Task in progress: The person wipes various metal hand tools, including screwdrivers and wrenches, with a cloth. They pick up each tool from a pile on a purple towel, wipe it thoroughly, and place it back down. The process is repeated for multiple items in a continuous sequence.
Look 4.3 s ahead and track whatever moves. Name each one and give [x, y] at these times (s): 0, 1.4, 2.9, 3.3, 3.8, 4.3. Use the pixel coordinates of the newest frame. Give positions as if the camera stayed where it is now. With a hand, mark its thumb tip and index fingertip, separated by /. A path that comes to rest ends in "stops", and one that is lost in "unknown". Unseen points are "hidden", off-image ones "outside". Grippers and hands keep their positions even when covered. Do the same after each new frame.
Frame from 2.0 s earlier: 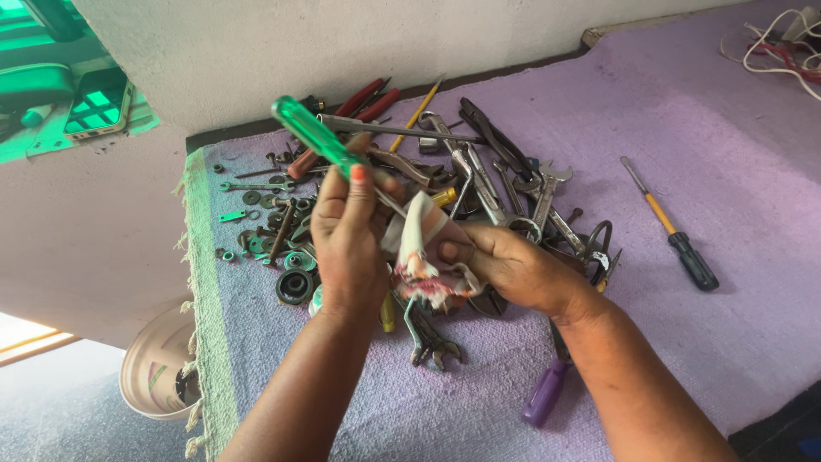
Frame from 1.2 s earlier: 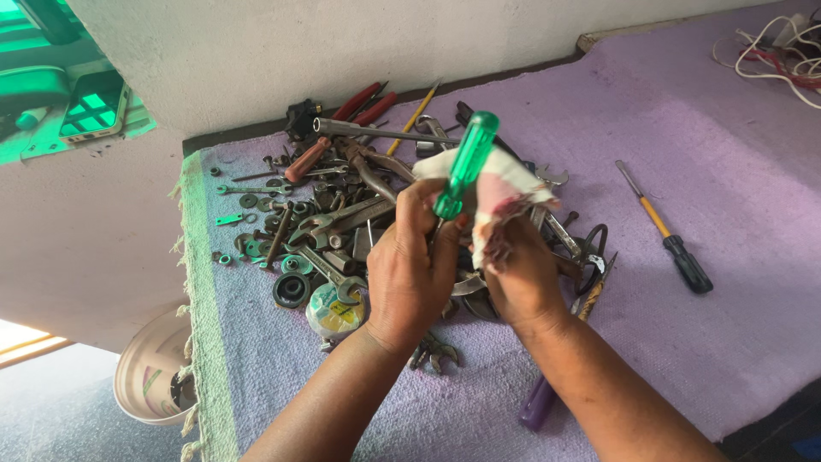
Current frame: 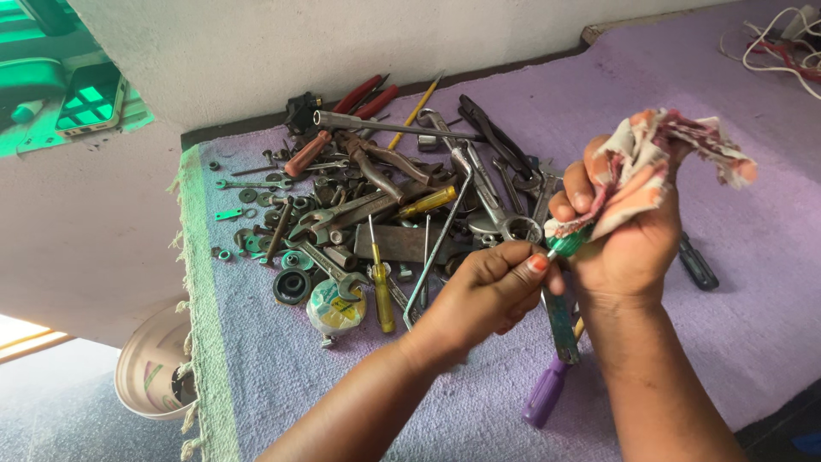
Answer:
white and pink striped cloth: [648, 167] [608, 164] [498, 241] [493, 232] [466, 243] [466, 222]
green-handled screwdriver: [558, 248] [520, 221] [496, 241] [484, 229] [440, 190] [421, 179]
left hand: [548, 255]/[561, 289] [501, 240]/[504, 226] [477, 228]/[495, 226] [472, 210]/[484, 212] [442, 194]/[435, 197] [429, 180]/[427, 195]
right hand: [668, 164]/[630, 145] [625, 147]/[605, 140] [493, 230]/[495, 149] [477, 215]/[530, 185] [464, 234]/[458, 195] [454, 233]/[474, 188]

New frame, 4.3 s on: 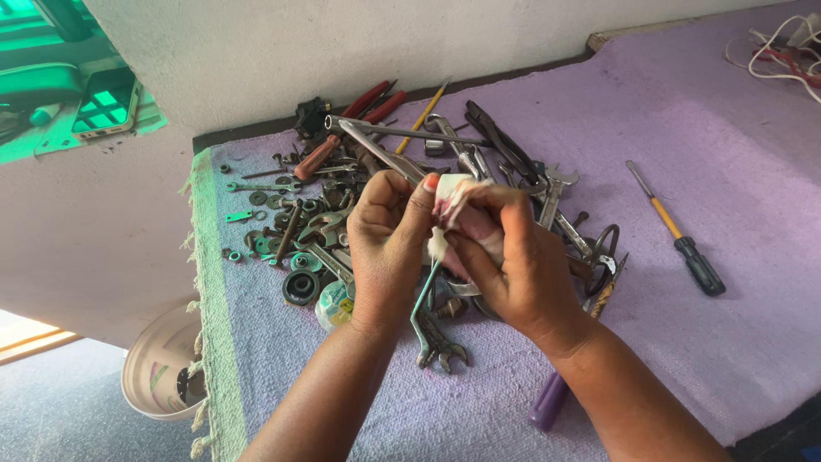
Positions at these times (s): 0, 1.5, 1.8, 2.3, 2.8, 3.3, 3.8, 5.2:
white and pink striped cloth: [464, 225] [472, 261] [458, 262] [469, 220] [485, 229] [466, 223] [530, 188] [459, 216]
green-handled screwdriver: [421, 182] [445, 181] [410, 168] [408, 168] [434, 180] [475, 184] [505, 239] [413, 183]
left hand: [428, 183]/[427, 198] [457, 201]/[461, 177] [421, 184]/[428, 166] [428, 189]/[412, 184] [450, 193]/[428, 185] [470, 231]/[450, 200] [508, 263]/[491, 234] [436, 201]/[410, 185]
right hand: [453, 236]/[473, 191] [494, 207]/[475, 175] [482, 212]/[453, 191] [457, 233]/[463, 195] [485, 207]/[479, 191] [500, 213]/[481, 186] [558, 179]/[573, 147] [477, 217]/[458, 193]

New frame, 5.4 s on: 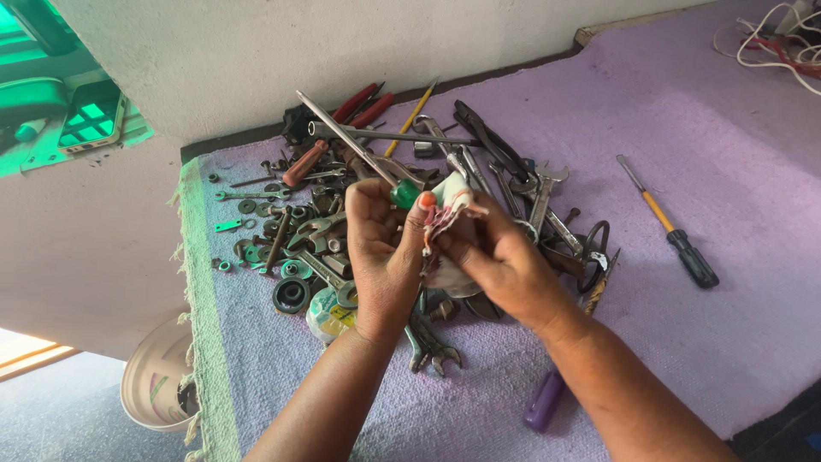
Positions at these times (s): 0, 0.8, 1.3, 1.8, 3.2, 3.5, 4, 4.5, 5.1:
white and pink striped cloth: [449, 228] [655, 173] [608, 146] [492, 198] [529, 186] [540, 183] [510, 193] [464, 206] [451, 233]
green-handled screwdriver: [396, 187] [620, 163] [624, 175] [632, 195] stops
small amber-yellow screwdriver: [419, 212] [419, 212] [419, 212] [432, 221] [505, 238] [519, 242] [494, 233] [469, 162] [435, 211]
left hand: [424, 200]/[399, 189] [518, 290]/[526, 232] [449, 234]/[440, 184] [437, 240]/[435, 211] [506, 253]/[497, 229] [496, 248]/[520, 234] [504, 254]/[486, 218] [463, 230]/[458, 195] [425, 191]/[428, 204]
right hand: [449, 235]/[438, 202] [655, 176]/[677, 165] [637, 141]/[629, 124] [542, 182]/[518, 160] [552, 172]/[532, 152] [567, 173]/[548, 149] [536, 176]/[509, 161] [482, 203]/[467, 181] [448, 239]/[447, 220]

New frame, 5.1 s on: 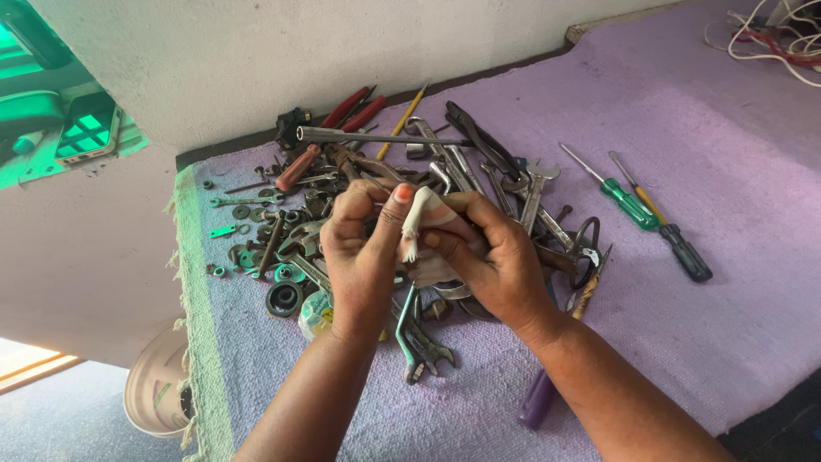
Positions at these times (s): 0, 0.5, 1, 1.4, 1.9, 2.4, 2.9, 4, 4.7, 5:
white and pink striped cloth: [434, 234] [426, 245] [430, 242] [432, 233] [506, 182] [455, 219] [509, 191] [506, 180] [435, 224] [432, 226]
small amber-yellow screwdriver: [413, 212] [389, 204] [406, 194] [403, 193] [439, 228] [442, 236] [483, 232] [468, 198] [400, 174] [384, 186]
left hand: [405, 192]/[410, 205] [359, 178]/[387, 168] [402, 199]/[408, 182] [396, 196]/[409, 176] [435, 212]/[424, 202] [454, 236]/[436, 206] [490, 251]/[480, 235] [448, 219]/[448, 208] [416, 207]/[402, 176] [402, 201]/[404, 178]
right hand: [430, 239]/[430, 220] [448, 228]/[421, 224] [445, 221]/[435, 209] [455, 210]/[441, 208] [541, 175]/[523, 161] [476, 218]/[458, 208] [545, 176]/[525, 157] [541, 172]/[520, 156] [443, 228]/[436, 183] [449, 225]/[443, 192]

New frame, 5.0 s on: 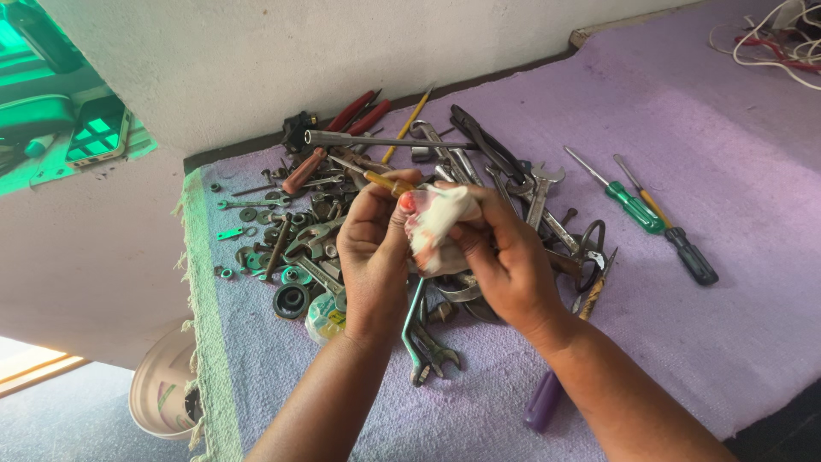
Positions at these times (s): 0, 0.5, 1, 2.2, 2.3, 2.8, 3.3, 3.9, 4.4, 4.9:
white and pink striped cloth: [439, 227] [490, 190] [473, 207] [650, 174] [671, 159] [641, 129] [494, 190] [425, 260] [442, 249] [459, 241]
small amber-yellow screwdriver: [391, 187] [427, 169] [417, 186] [631, 182] [634, 178] [633, 219] stops
small pale yellow screwdriver: [380, 288] [380, 288] [380, 288] [380, 288] [380, 288] [380, 288] [398, 263] [418, 215] [432, 215] [465, 212]
left hand: [409, 203]/[411, 180] [410, 198]/[410, 167] [414, 200]/[411, 177] [390, 207]/[392, 195] [388, 207]/[390, 197] [381, 236]/[351, 236] [380, 204]/[365, 209] [378, 186]/[377, 193] [380, 180]/[386, 181] [430, 198]/[435, 188]
right hand: [455, 226]/[449, 194] [507, 187]/[485, 178] [501, 197]/[476, 186] [668, 169]/[681, 163] [687, 156]/[699, 150] [673, 116]/[644, 102] [537, 174]/[504, 175] [424, 253]/[423, 205] [460, 221]/[426, 221] [468, 219]/[446, 214]

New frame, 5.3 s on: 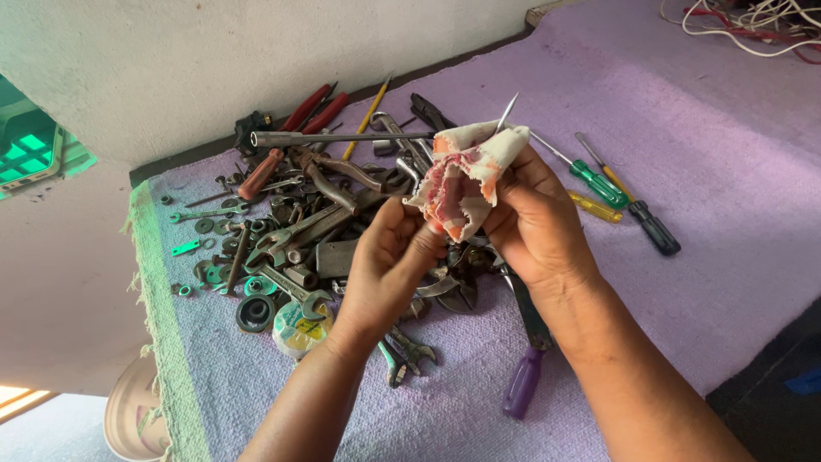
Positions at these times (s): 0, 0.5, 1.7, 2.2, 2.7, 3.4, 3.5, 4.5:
white and pink striped cloth: [466, 177] [503, 162] [405, 246] [415, 238] [545, 143] [580, 158] [589, 139] [517, 164]
small pale yellow screwdriver: [477, 173] [480, 211] [370, 208] [353, 201] [518, 106] [573, 180] [571, 182] hidden
left hand: [433, 227]/[435, 213] [447, 237]/[454, 230] [371, 197]/[382, 187] [334, 191]/[341, 152] [379, 209]/[385, 193] [379, 215]/[384, 204] [376, 215]/[381, 202] [481, 272]/[470, 236]
right hand: [490, 171]/[482, 144] [531, 148]/[519, 128] [412, 237]/[396, 223] [427, 214]/[402, 214] [557, 132]/[565, 132] [592, 148]/[605, 148] [606, 128]/[603, 128] [547, 141]/[522, 132]

